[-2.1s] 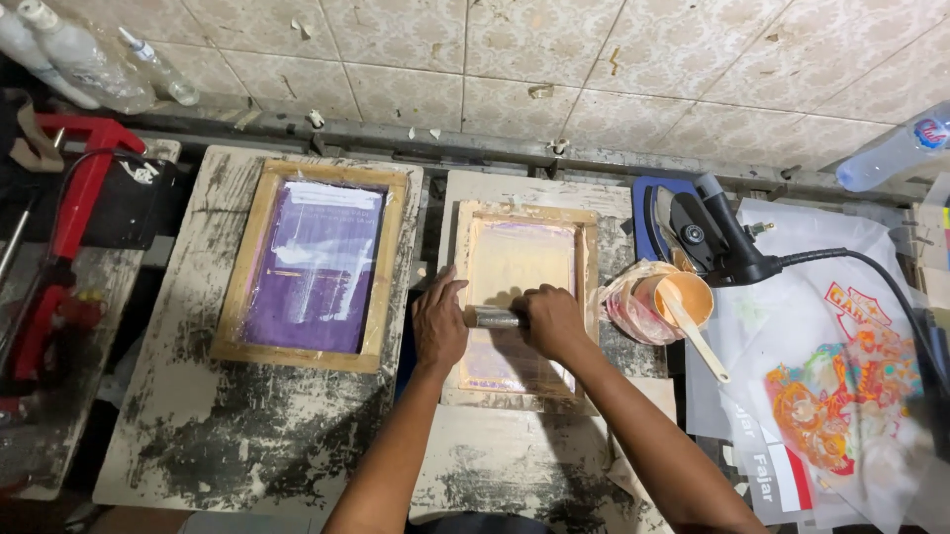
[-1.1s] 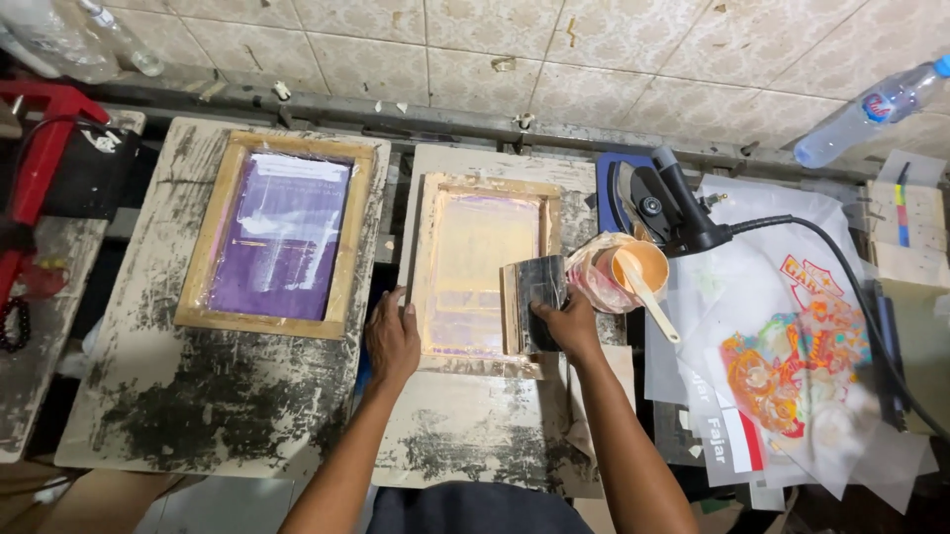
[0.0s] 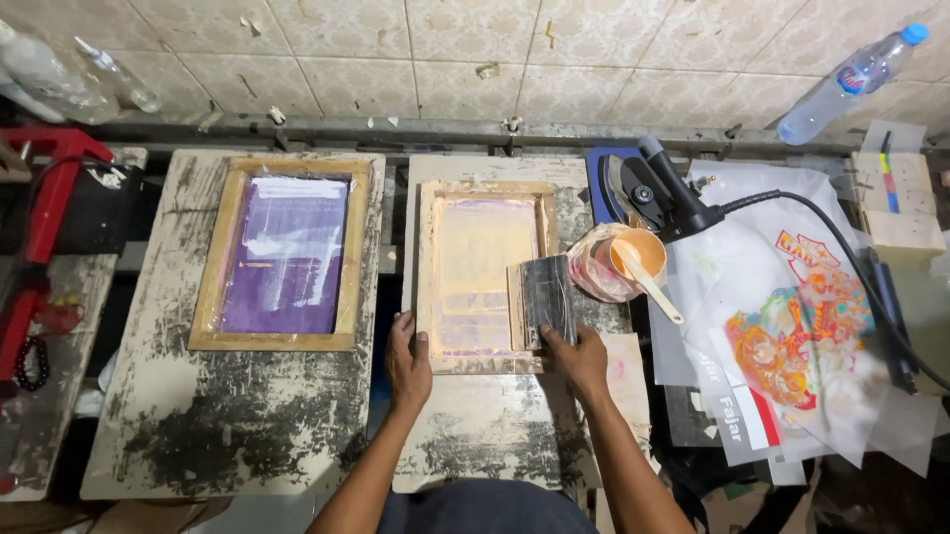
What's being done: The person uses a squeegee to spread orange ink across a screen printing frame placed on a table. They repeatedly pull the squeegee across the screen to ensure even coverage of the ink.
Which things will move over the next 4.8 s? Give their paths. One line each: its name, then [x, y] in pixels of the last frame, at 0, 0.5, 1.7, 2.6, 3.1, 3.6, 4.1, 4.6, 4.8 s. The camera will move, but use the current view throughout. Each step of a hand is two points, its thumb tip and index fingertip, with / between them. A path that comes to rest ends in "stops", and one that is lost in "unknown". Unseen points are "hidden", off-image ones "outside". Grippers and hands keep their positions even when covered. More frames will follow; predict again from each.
wooden screen frame with orange ink: [487, 276] [488, 277] [490, 239] [510, 117] [500, 182] [489, 275] stops
dark-handled squeegee: [540, 303] [542, 303] [562, 240] [603, 122] [574, 211] [545, 298] [535, 300] stops
left hand: [421, 331]/[411, 312] [418, 330]/[411, 313] [419, 264]/[407, 248] [420, 135]/[412, 122] [419, 243]/[409, 227] [422, 327]/[416, 315] [417, 328]/[416, 314] [403, 327]/[399, 310] [406, 306]/[400, 289]
right hand: [539, 328]/[552, 338] [539, 330]/[551, 335] [552, 264]/[573, 272] [611, 132]/[616, 149] [564, 246]/[580, 249] [532, 326]/[552, 331] [526, 332]/[544, 344] [549, 313]/[571, 315] [558, 296]/[569, 303]

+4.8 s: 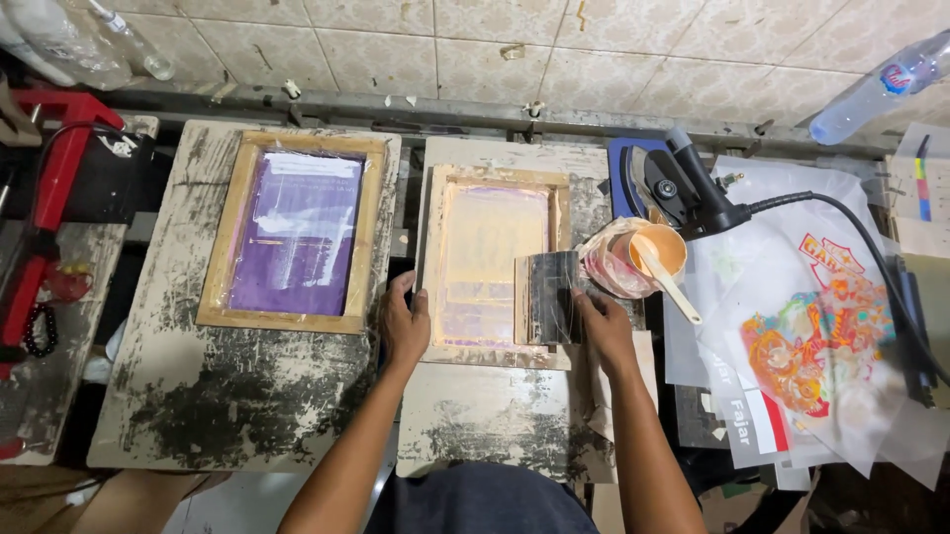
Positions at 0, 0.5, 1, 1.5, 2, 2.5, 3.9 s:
left hand: [417, 291]/[411, 273] [445, 185]/[442, 170] [508, 175]/[494, 174] [516, 167]/[498, 168] [523, 157]/[499, 157] [533, 157]/[494, 185] [522, 159]/[492, 184]
right hand: [573, 289]/[582, 296] [588, 273]/[581, 294] [601, 279]/[577, 297] [584, 281]/[564, 301] [585, 284]/[574, 294] [587, 290]/[580, 326] [589, 283]/[563, 305]

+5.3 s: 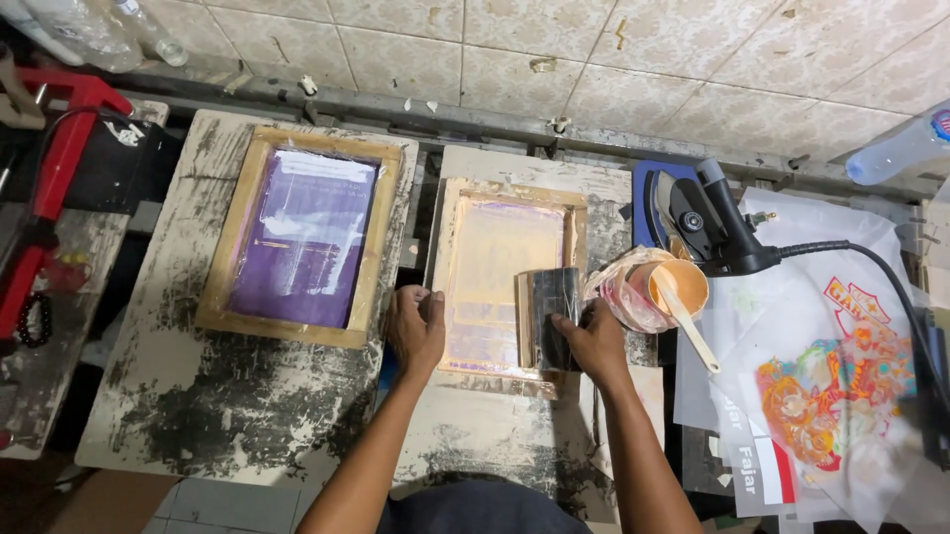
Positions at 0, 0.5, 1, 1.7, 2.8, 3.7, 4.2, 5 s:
dark-handled squeegee: [549, 319] [510, 240] [498, 282] [493, 288] [491, 291] [496, 223] [492, 271] [498, 275]
right hand: [552, 316]/[578, 317] [525, 259]/[523, 251] [510, 293]/[506, 291] [516, 308]/[506, 299] [511, 309]/[506, 298] [512, 243]/[514, 232] [511, 293]/[512, 278] [517, 294]/[514, 282]

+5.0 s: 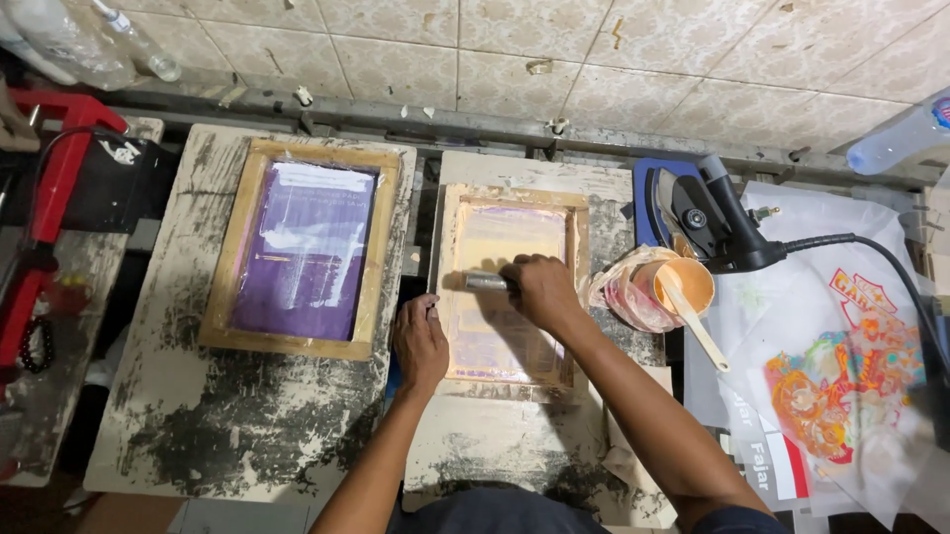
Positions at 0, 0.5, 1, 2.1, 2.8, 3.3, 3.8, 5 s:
dark-handled squeegee: [499, 282] [492, 269] [495, 260] [497, 297] [498, 245] [494, 309] [493, 292] [491, 235]
right hand: [519, 300]/[515, 288] [510, 283]/[511, 272] [500, 269]/[500, 264] [519, 313]/[514, 304] [516, 262]/[513, 251] [515, 325]/[511, 311] [504, 305]/[502, 304] [508, 249]/[509, 241]

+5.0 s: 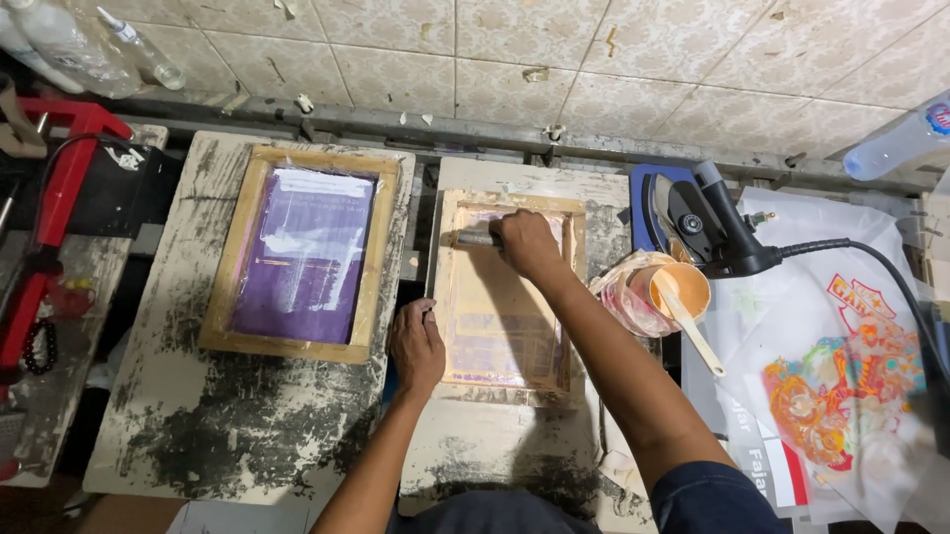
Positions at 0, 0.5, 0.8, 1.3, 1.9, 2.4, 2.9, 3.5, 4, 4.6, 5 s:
dark-handled squeegee: [488, 239] [489, 307] [491, 330] [487, 261] [487, 235] [498, 308] [494, 305] [490, 284] [489, 268] [494, 261] [491, 303]
right hand: [505, 253]/[506, 244] [510, 325]/[510, 314] [512, 346]/[512, 333] [492, 270]/[489, 264] [503, 243]/[505, 242] [518, 323]/[515, 311] [512, 312]/[506, 312] [508, 295]/[510, 287] [498, 277]/[496, 275] [509, 275]/[508, 263] [513, 319]/[513, 309]

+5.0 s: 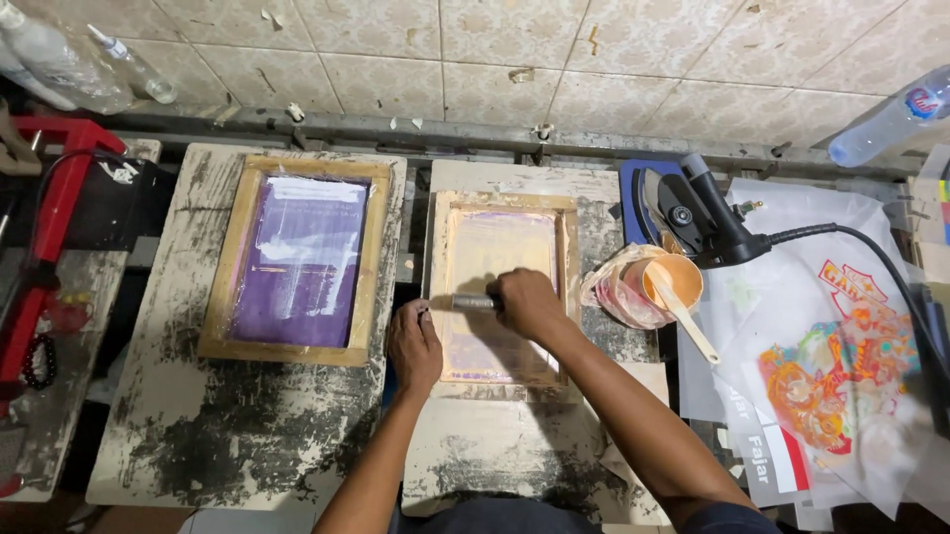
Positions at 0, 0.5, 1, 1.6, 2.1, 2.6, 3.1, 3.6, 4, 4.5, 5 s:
dark-handled squeegee: [487, 303] [489, 300] [507, 259] [499, 273] [489, 273] [486, 316] [484, 290] [482, 233] [487, 327] [487, 305] [487, 266]
right hand: [510, 318]/[509, 308] [507, 311]/[507, 308] [530, 273]/[526, 263] [518, 287]/[514, 281] [509, 290]/[509, 282] [507, 328]/[503, 319] [493, 295]/[495, 298] [500, 245]/[498, 236] [511, 341]/[506, 329] [505, 318]/[502, 312] [506, 279]/[502, 267]

